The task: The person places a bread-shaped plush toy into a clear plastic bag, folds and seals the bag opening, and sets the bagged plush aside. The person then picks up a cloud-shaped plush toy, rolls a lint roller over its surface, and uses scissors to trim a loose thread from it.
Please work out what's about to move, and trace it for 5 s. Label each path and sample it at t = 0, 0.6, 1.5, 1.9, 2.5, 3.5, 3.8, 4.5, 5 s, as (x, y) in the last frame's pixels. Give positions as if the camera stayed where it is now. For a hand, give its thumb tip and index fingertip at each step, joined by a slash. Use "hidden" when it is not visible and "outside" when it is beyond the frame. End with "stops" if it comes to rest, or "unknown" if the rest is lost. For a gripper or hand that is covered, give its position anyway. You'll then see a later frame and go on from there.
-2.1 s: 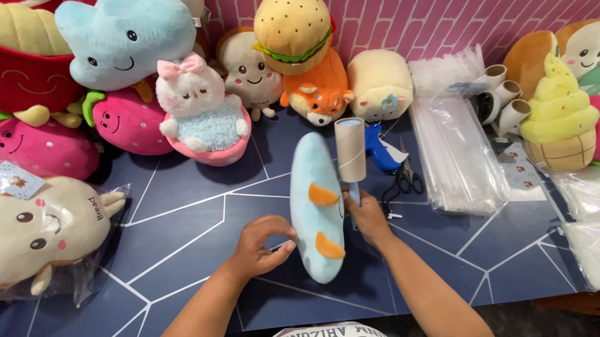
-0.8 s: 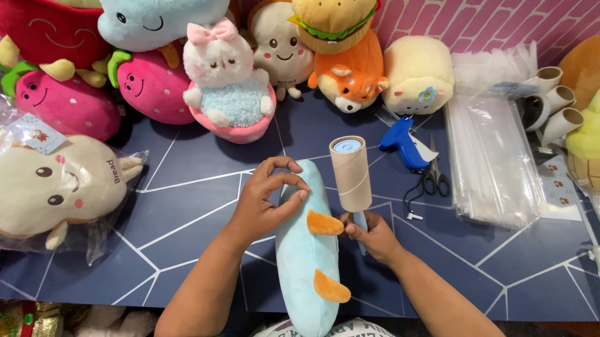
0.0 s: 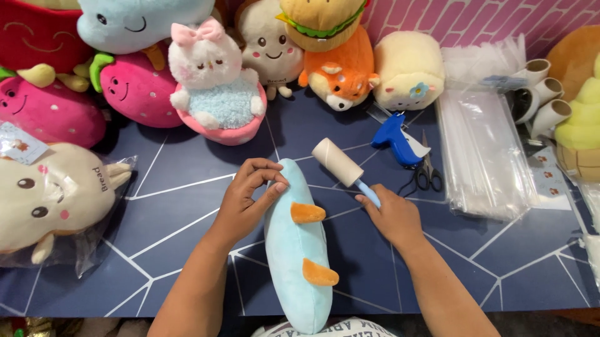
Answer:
black-handled scissors: (427, 167) (431, 164) (477, 195) (358, 211) (338, 201) (352, 193) (343, 197) stops
left hand: (282, 185)/(285, 183) (280, 184)/(282, 185) (275, 186)/(277, 188) (273, 184)/(278, 187) (274, 183)/(278, 185) (264, 178)/(267, 181) stops
right hand: (358, 198)/(369, 196) (404, 176)/(407, 179) (477, 228)/(492, 198) (391, 235)/(380, 198) (370, 217)/(353, 188) (380, 212)/(368, 185) (374, 212)/(359, 186) (372, 217)/(354, 188) (372, 209)/(354, 185)

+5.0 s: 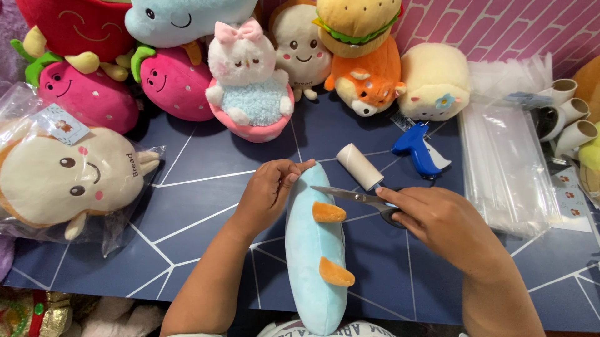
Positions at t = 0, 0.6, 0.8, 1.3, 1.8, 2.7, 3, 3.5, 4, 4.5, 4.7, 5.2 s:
light blue cloud plush with orange legs: (316, 247) (316, 247) (315, 247) (316, 247) (316, 248) (314, 247) (314, 248) (315, 249) (317, 250) (322, 251) (340, 236) (355, 248)
black-handled scissors: (367, 199) (366, 198) (365, 199) (374, 189) (466, 202) (452, 205) stops
left hand: (295, 174)/(294, 177) (294, 174)/(294, 176) (294, 173)/(294, 177) (293, 173)/(293, 177) (291, 170)/(289, 174) (289, 168)/(292, 169) (291, 169)/(294, 170) (289, 169)/(292, 170) (296, 170)/(300, 169) (293, 167)/(296, 167) (277, 156)/(281, 156) (334, 243)/(329, 242)
right hand: (396, 214)/(381, 189) (391, 222)/(378, 189) (391, 221)/(378, 190) (400, 209)/(391, 184) (466, 212)/(470, 214) (324, 186)/(319, 175) (333, 167)/(329, 168) (402, 140)/(402, 127) (313, 184)/(315, 177) (323, 192)/(315, 163) (338, 171)/(341, 169) (375, 244)/(383, 229)

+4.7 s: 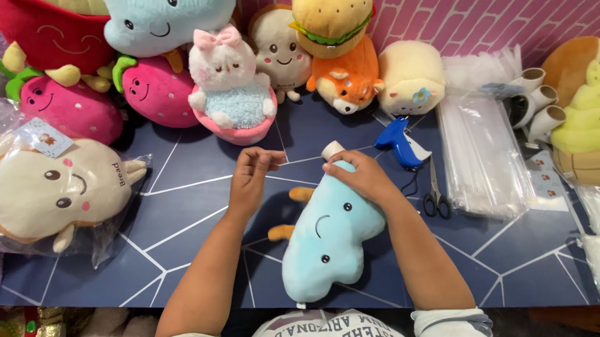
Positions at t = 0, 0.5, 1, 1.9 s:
light blue cloud plush with orange legs: (330, 230) (342, 238) (342, 238) (345, 229)
left hand: (264, 156)/(268, 156) (321, 234)/(317, 233) (373, 325)/(385, 316) (354, 248)/(340, 191)
right hand: (324, 167)/(327, 165) (361, 232)/(367, 217) (384, 321)/(382, 314) (458, 241)/(457, 238)

